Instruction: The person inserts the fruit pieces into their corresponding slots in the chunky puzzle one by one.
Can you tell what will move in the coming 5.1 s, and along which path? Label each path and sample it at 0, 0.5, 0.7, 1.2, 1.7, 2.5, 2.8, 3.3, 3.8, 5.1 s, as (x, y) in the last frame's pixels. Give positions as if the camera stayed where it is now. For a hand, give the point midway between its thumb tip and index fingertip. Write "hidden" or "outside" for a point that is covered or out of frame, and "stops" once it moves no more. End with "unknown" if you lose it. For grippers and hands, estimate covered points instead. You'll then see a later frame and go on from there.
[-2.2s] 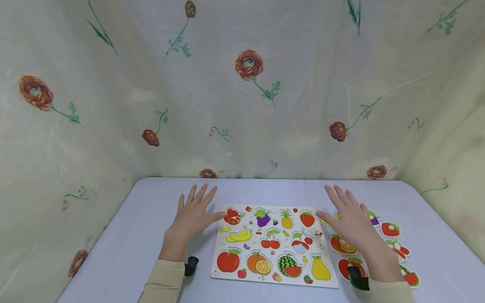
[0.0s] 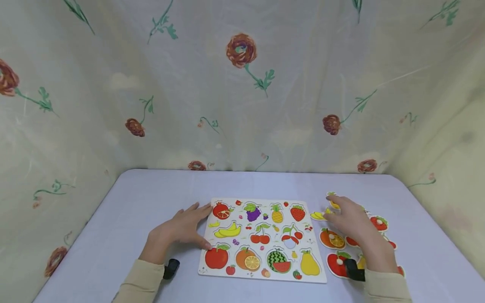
banana puzzle piece: (323, 215) (323, 215) (323, 215) (320, 217) (319, 216) (304, 213) (297, 213) (284, 221) (273, 224) (249, 230)
right hand: (327, 203) (323, 210) (322, 211) (322, 212) (323, 213) (308, 211) (302, 211) (290, 216) (281, 218) (259, 224)

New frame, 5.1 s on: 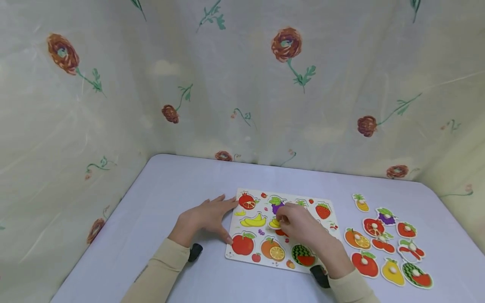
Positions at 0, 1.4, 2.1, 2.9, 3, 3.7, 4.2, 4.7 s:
banana puzzle piece: (277, 223) (253, 222) (249, 221) (250, 221) (250, 220) stops
right hand: (284, 218) (261, 216) (256, 216) (258, 217) (258, 218) (260, 218) (264, 217) (277, 211)

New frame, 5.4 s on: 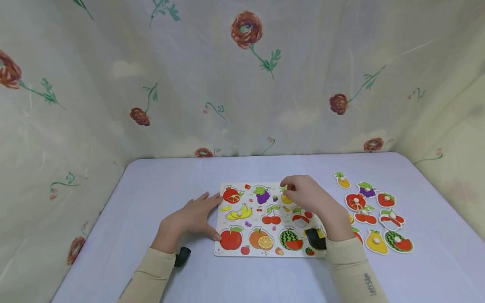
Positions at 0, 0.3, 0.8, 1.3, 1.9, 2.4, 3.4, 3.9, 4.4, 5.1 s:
pomegranate puzzle piece: (355, 201) (355, 201) (355, 201) (355, 201) (355, 201) (353, 202) (346, 194) (328, 186) (315, 187) (298, 189)
right hand: (289, 187) (301, 184) (317, 181) (333, 182) (350, 189) (355, 198) (345, 190) (328, 185) (319, 186) (303, 188)

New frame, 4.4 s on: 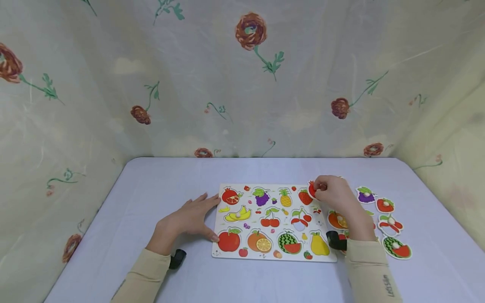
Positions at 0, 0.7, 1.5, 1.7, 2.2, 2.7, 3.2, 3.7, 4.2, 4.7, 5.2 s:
pomegranate puzzle piece: (315, 190) (297, 192) (281, 192) (277, 192) (268, 192) (258, 196) (249, 198) (241, 198) (237, 199) (232, 198) (230, 197)
right hand: (319, 189) (303, 191) (286, 191) (284, 191) (274, 190) (265, 194) (255, 196) (248, 196) (243, 196) (240, 195) (236, 193)

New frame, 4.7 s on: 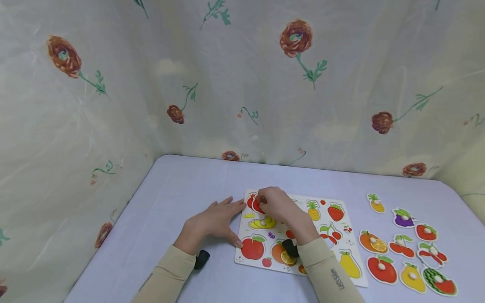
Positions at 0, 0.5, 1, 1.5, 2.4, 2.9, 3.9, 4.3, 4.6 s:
right hand: (266, 202) (261, 200) (260, 199) (260, 199) (273, 192) (288, 188) (333, 180) (349, 181) (356, 183)

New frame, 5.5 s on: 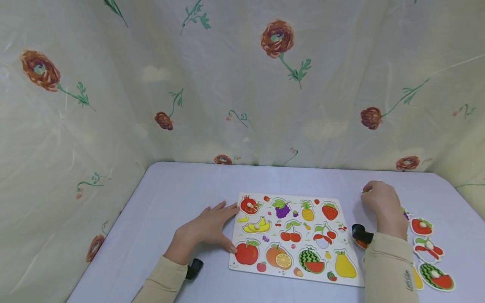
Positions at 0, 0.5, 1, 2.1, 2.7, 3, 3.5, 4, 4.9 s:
pineapple puzzle piece: hidden (368, 200) (366, 201) (360, 200) (350, 199) (344, 197) (333, 197) (326, 202) (310, 210)
right hand: (364, 191) (369, 195) (367, 196) (360, 196) (350, 194) (345, 193) (335, 192) (328, 197) (313, 203)

